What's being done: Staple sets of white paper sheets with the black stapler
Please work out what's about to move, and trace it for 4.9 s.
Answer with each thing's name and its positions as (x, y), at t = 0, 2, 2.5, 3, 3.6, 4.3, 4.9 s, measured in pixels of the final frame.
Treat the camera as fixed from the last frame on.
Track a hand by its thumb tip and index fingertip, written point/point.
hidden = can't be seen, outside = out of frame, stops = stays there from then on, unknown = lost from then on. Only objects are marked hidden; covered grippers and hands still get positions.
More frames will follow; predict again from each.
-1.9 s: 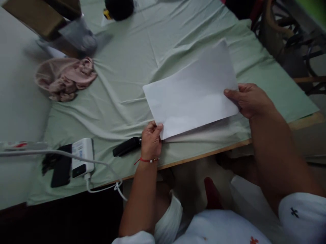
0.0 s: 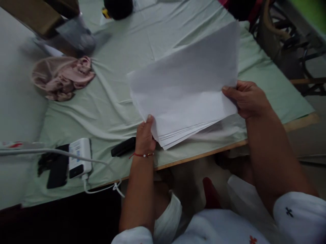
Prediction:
stack of white paper sheets: (187, 89) (199, 108) (196, 90) (196, 88) (191, 86) (190, 85) (183, 91)
left hand: (150, 113)/(154, 116) (166, 126)/(165, 126) (164, 124)/(161, 124) (164, 121)/(160, 118) (173, 124)/(164, 127) (174, 127)/(164, 128) (163, 119)/(162, 131)
right hand: (218, 87)/(222, 89) (215, 103)/(218, 97) (216, 104)/(221, 92) (216, 101)/(220, 94) (218, 95)/(221, 90) (220, 93)/(222, 91) (210, 98)/(223, 106)

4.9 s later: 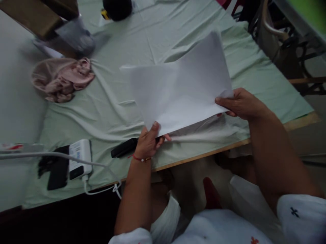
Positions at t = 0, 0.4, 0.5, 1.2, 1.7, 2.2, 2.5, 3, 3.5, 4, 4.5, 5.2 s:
stack of white paper sheets: (182, 91) (181, 91) (181, 92) (182, 91) (180, 92) (171, 105) (166, 107) (163, 104) (162, 106) (172, 92) (174, 95) (174, 97)
left hand: (162, 120)/(161, 131) (157, 121)/(158, 133) (158, 122)/(159, 133) (162, 128)/(159, 136) (170, 146)/(171, 141) (104, 142)/(112, 134) (113, 136)/(114, 128) (123, 136)/(113, 125) (125, 135)/(117, 128) (184, 131)/(173, 118) (183, 134)/(174, 121) (183, 135)/(173, 122)
right hand: (210, 99)/(222, 106) (211, 103)/(216, 106) (211, 103)/(216, 104) (213, 99)/(216, 100) (208, 99)/(213, 100) (195, 109)/(199, 108) (189, 110)/(194, 110) (188, 109)/(191, 109) (188, 108)/(189, 110) (196, 98)/(199, 101) (203, 99)/(205, 104) (205, 102)/(210, 107)

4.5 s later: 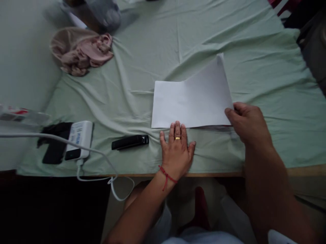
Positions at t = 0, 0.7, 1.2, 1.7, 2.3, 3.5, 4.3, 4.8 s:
stack of white paper sheets: (194, 98) (193, 100) (194, 99) (194, 99) hidden (192, 100) (192, 99) (219, 84)
left hand: (191, 141)/(185, 124) (190, 143)/(183, 126) (190, 141)/(184, 125) (186, 140)/(185, 126) (193, 142)/(185, 125) (195, 144)/(187, 125) (194, 144)/(192, 126) (165, 125)/(159, 146)
right hand: (226, 110)/(226, 117) (227, 114)/(232, 122) stops

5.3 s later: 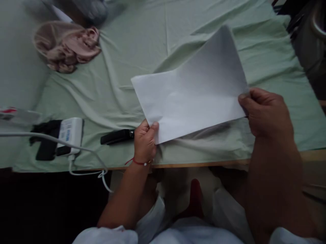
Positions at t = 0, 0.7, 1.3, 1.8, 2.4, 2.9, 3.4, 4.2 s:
stack of white paper sheets: (195, 92) (207, 81) (208, 78) (204, 82) (201, 87) (196, 93) (197, 96) (197, 87)
left hand: (160, 119)/(158, 120) (158, 115)/(155, 128) (154, 112)/(157, 126) (158, 118)/(152, 121) (153, 115)/(152, 122) (156, 116)/(156, 119) (154, 116)/(156, 120) (157, 117)/(156, 115)
right hand: (238, 97)/(238, 100) (245, 94)/(247, 95) (245, 93)/(248, 92) (239, 95)/(245, 95) (238, 95)/(243, 92) (235, 91)/(242, 98) (241, 92)/(252, 107) (238, 100)/(244, 95)

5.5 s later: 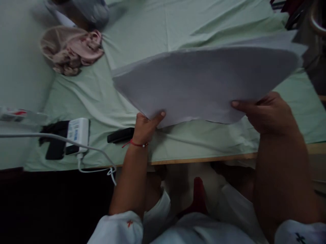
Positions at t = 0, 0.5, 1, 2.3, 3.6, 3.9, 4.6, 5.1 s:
stack of white paper sheets: (201, 84) (202, 88) (203, 100) (201, 79) (200, 77) (202, 82) (200, 87) (198, 92)
left hand: (164, 113)/(157, 108) (165, 123)/(156, 114) (166, 121)/(159, 118) (169, 121)/(165, 122) (161, 110)/(159, 108) (161, 112)/(151, 104) (162, 114)/(161, 107) (171, 119)/(165, 126)
right hand: (232, 104)/(239, 97) (227, 113)/(233, 93) (225, 115)/(235, 97) (237, 94)/(244, 89) (233, 98)/(241, 92) (231, 104)/(242, 90) (231, 101)/(237, 96) (225, 102)/(231, 103)

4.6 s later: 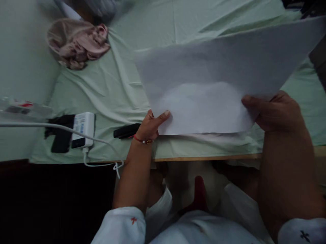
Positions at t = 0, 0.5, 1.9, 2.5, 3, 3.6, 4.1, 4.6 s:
stack of white paper sheets: (210, 84) (207, 90) (179, 83) (175, 84) (191, 94) (197, 85) (199, 85) (185, 94)
left hand: (171, 110)/(168, 104) (179, 116)/(172, 123) (165, 121)/(160, 122) (162, 124)/(157, 122) (168, 131)/(164, 127) (162, 127)/(162, 133) (109, 118)/(119, 122) (116, 116)/(124, 113)
right hand: (241, 100)/(247, 95) (235, 101)/(241, 101) (229, 105)/(230, 111) (228, 104)/(229, 109) (227, 107)/(232, 107) unknown

